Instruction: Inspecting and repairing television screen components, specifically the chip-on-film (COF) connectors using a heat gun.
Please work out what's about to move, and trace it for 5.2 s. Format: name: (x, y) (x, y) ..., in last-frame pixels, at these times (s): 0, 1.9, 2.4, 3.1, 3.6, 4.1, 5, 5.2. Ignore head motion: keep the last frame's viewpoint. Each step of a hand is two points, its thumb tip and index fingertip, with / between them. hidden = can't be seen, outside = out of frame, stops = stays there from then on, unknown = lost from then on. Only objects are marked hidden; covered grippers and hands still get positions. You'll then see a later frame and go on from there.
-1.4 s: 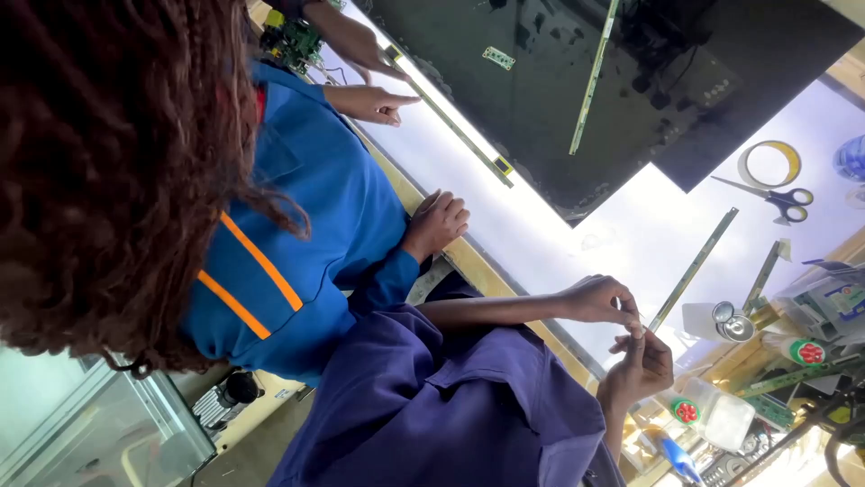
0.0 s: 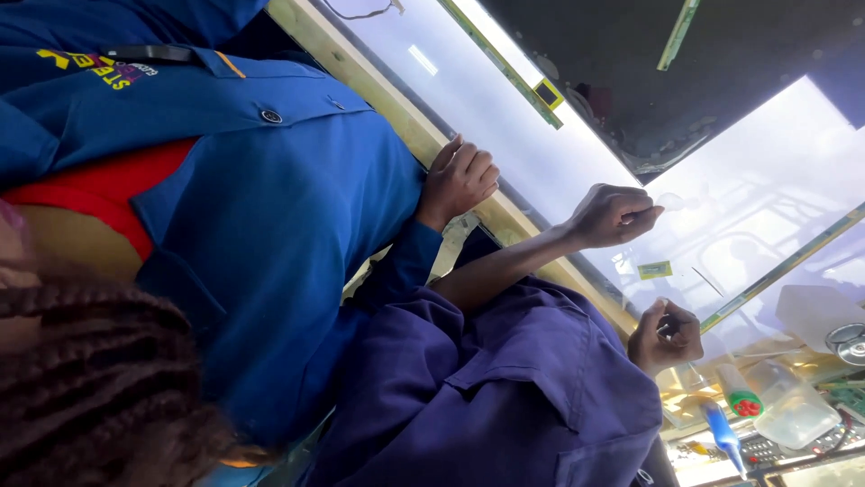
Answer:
left hand: (656, 208)/(628, 223) (679, 215)/(642, 227) (685, 220)/(644, 233) (689, 218)/(651, 231) (689, 226)/(687, 226) (696, 221)/(738, 188) (694, 220)/(731, 190) (694, 219)/(730, 190)

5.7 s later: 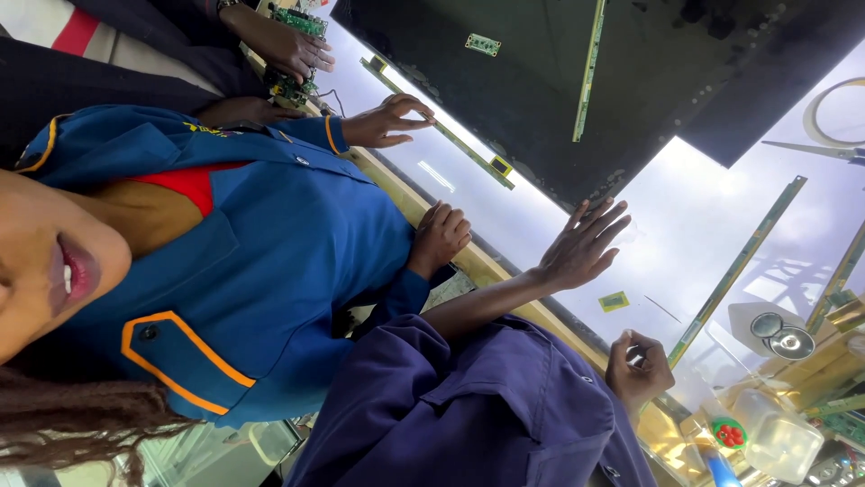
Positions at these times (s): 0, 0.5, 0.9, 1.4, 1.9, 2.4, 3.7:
left hand: (619, 249)/(631, 219) (619, 248)/(632, 219) (632, 222)/(650, 183) (638, 219)/(651, 174) (650, 226)/(660, 177) (645, 260)/(664, 225) (642, 258)/(660, 225)

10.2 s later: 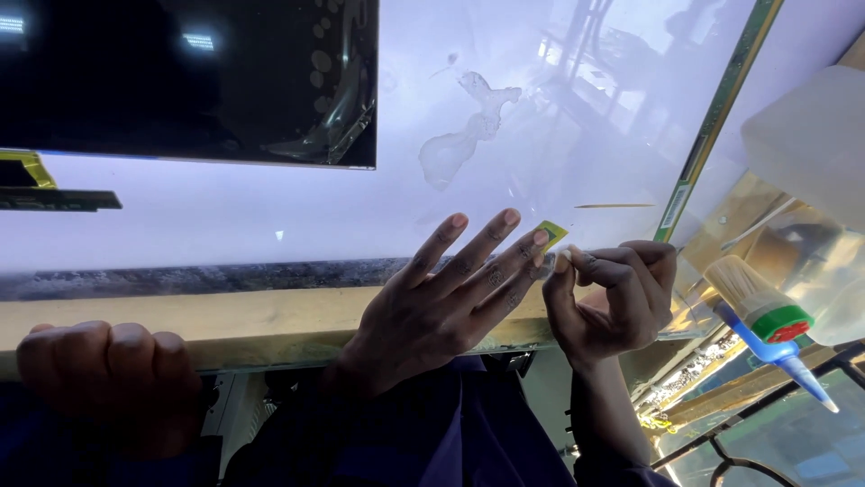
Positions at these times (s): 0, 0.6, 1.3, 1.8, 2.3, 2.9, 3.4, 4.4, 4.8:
small white cotton wad: (565, 254) (561, 239) (574, 248) (549, 245) (531, 241) (568, 239) (569, 253) (560, 239) (585, 248)
left hand: (520, 286)/(550, 251) (518, 280)/(553, 238) (522, 279)/(559, 239) (514, 266)/(526, 246) (508, 266)/(520, 240) (510, 263)/(514, 242) (524, 280)/(551, 249) (523, 270)/(557, 231) (521, 279)/(546, 244)
right hand: (570, 246)/(575, 269) (567, 230)/(572, 259) (577, 238)/(577, 267) (552, 241)/(557, 251) (539, 236)/(540, 243) (573, 234)/(572, 246) (573, 251)/(577, 265) (570, 230)/(569, 252) (589, 241)/(595, 266)

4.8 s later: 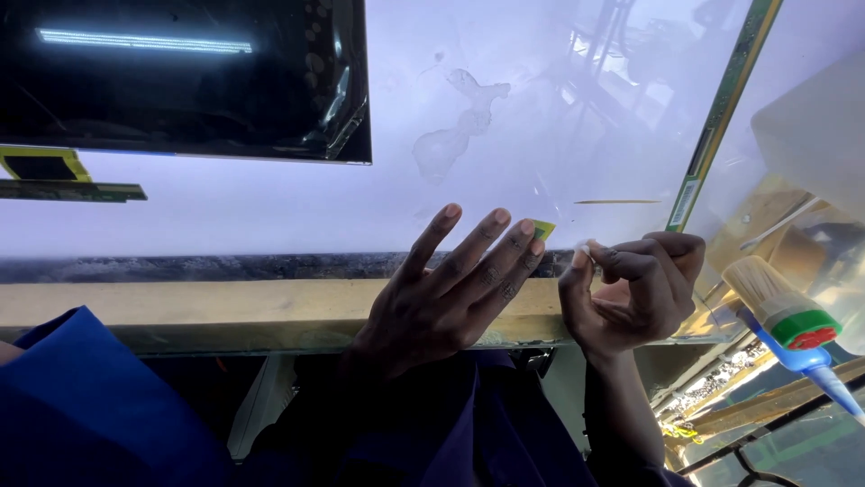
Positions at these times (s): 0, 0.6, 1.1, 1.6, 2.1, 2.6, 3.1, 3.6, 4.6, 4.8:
yellow chip-on-film connector: (539, 231) (520, 240) (518, 240) (519, 238) (519, 237) (521, 240) (517, 238) (521, 237) (641, 302) hidden
small white cotton wad: (585, 248) (528, 257) (536, 250) (547, 247) (551, 243) (545, 245) (537, 249) (545, 252) hidden hidden
left hand: (514, 276)/(540, 242) (499, 288)/(513, 257) (494, 284)/(511, 254) (495, 284)/(512, 250) (497, 278)/(511, 249) (497, 281)/(513, 247) (496, 277)/(511, 245) (496, 279)/(511, 249) (344, 210)/(353, 228) (255, 189)/(266, 218)
right hand: (588, 240)/(595, 266) (531, 255)/(540, 265) (543, 242)/(552, 275) (550, 238)/(556, 266) (555, 237)/(558, 267) (551, 237)/(554, 265) (544, 238)/(549, 261) (545, 240)/(547, 263) (681, 297)/(685, 300) unknown

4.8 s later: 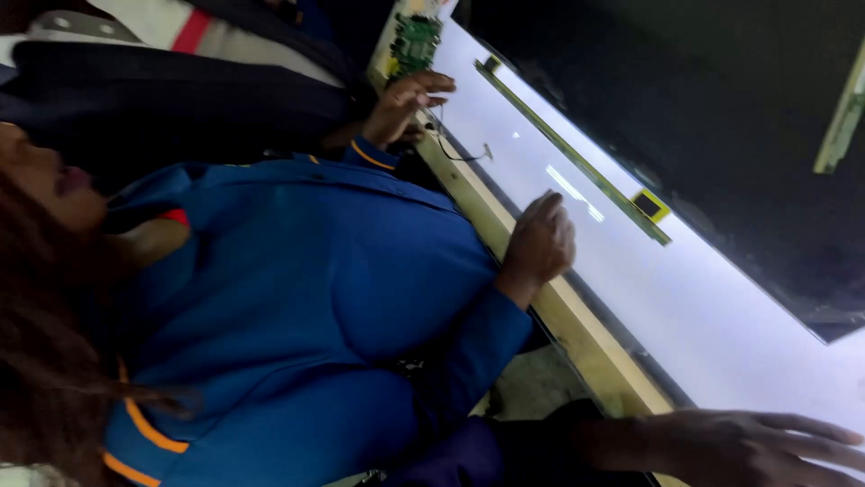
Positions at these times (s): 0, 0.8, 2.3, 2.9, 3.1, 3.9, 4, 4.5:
yellow chip-on-film connector: hidden hidden (746, 324) (749, 326) (740, 333) (685, 273) (694, 291) (691, 333)
small white cotton wad: hidden hidden (746, 325) (764, 326) (790, 353) (787, 421) (786, 435) outside
left hand: (470, 157)/(464, 182) outside (711, 339)/(735, 329) (707, 339)/(741, 332) (698, 342)/(734, 349) (691, 285)/(648, 255) (694, 297)/(662, 275) (710, 337)/(690, 323)

